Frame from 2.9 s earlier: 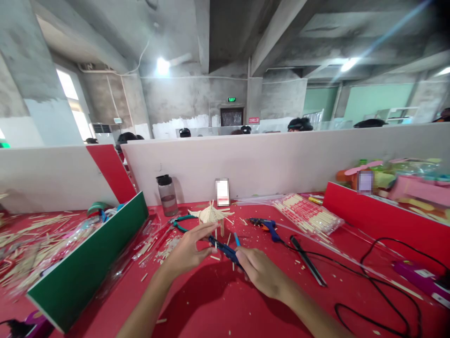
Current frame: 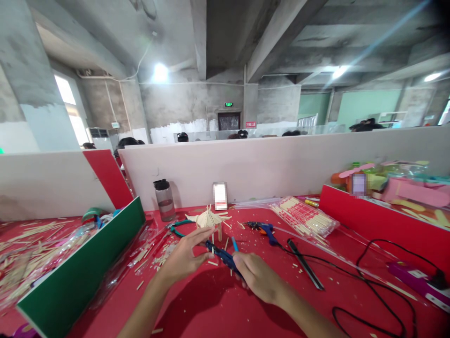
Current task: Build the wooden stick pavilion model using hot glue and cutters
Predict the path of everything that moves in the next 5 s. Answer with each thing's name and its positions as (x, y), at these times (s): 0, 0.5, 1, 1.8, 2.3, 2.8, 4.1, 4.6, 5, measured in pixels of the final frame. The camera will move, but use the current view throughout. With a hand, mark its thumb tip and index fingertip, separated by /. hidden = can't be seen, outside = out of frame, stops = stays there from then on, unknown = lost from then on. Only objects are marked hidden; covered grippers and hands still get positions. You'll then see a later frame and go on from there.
large dark blue cutters: (227, 258) (227, 260) (226, 262) (233, 269) (234, 275) (233, 277) (255, 248) stops
short wooden stick piece: (213, 243) (213, 244) (212, 246) (217, 242) (217, 252) (216, 255) (209, 240) (212, 248) (213, 252)
left hand: (212, 254)/(216, 230) (212, 256)/(217, 230) (212, 256)/(216, 233) (210, 252)/(219, 247) (213, 256)/(219, 262) (213, 254)/(218, 263) (205, 240)/(207, 243) (210, 246)/(213, 250) (210, 250)/(212, 255)
right hand: (233, 254)/(238, 276) (234, 254)/(240, 278) (235, 256)/(237, 280) (236, 250)/(234, 284) (236, 256)/(237, 294) (231, 255)/(236, 290) (213, 244)/(208, 241) (216, 250)/(212, 251) (217, 253)/(213, 257)

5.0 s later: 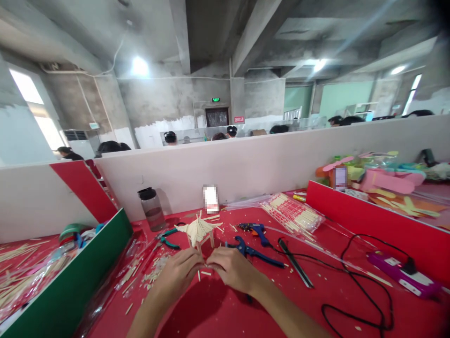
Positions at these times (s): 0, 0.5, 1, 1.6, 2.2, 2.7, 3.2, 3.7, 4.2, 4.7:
short wooden stick piece: (205, 264) (206, 270) (203, 265) (196, 241) stops
left hand: (201, 263)/(204, 267) (200, 269)/(206, 276) (199, 264)/(202, 268) (190, 252)/(192, 238) (193, 251)/(197, 241) stops
right hand: (209, 264)/(206, 269) (211, 269)/(209, 274) (206, 267)/(203, 267) (197, 242)/(197, 246) (199, 242)/(201, 245) (199, 241)/(205, 242) (198, 242)/(205, 241) (199, 244)/(206, 241) stops

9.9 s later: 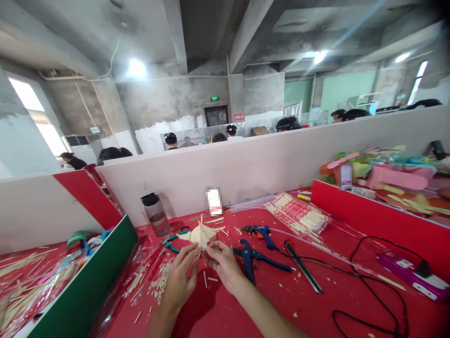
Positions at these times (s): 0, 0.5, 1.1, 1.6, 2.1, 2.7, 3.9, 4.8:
large dark blue cutters: (252, 255) (252, 255) (252, 255) (252, 255) (252, 255) (252, 255) (252, 255) (239, 279)
short wooden stick piece: (203, 249) (210, 255) (223, 266) (224, 274) (226, 276) (223, 270) (220, 267) (212, 259)
left hand: (196, 260)/(203, 249) (200, 256)/(203, 244) (199, 244)/(203, 235) (220, 271)/(222, 281) (222, 282)/(223, 288) (218, 277)/(218, 285) (216, 272)/(218, 279) (208, 265)/(211, 270)
right hand: (207, 248)/(212, 249) (211, 254)/(218, 253) (224, 265)/(230, 261) (226, 270)/(229, 267) (227, 275)/(228, 270) (226, 269)/(226, 264) (238, 253)/(235, 253) (239, 271)/(232, 269)

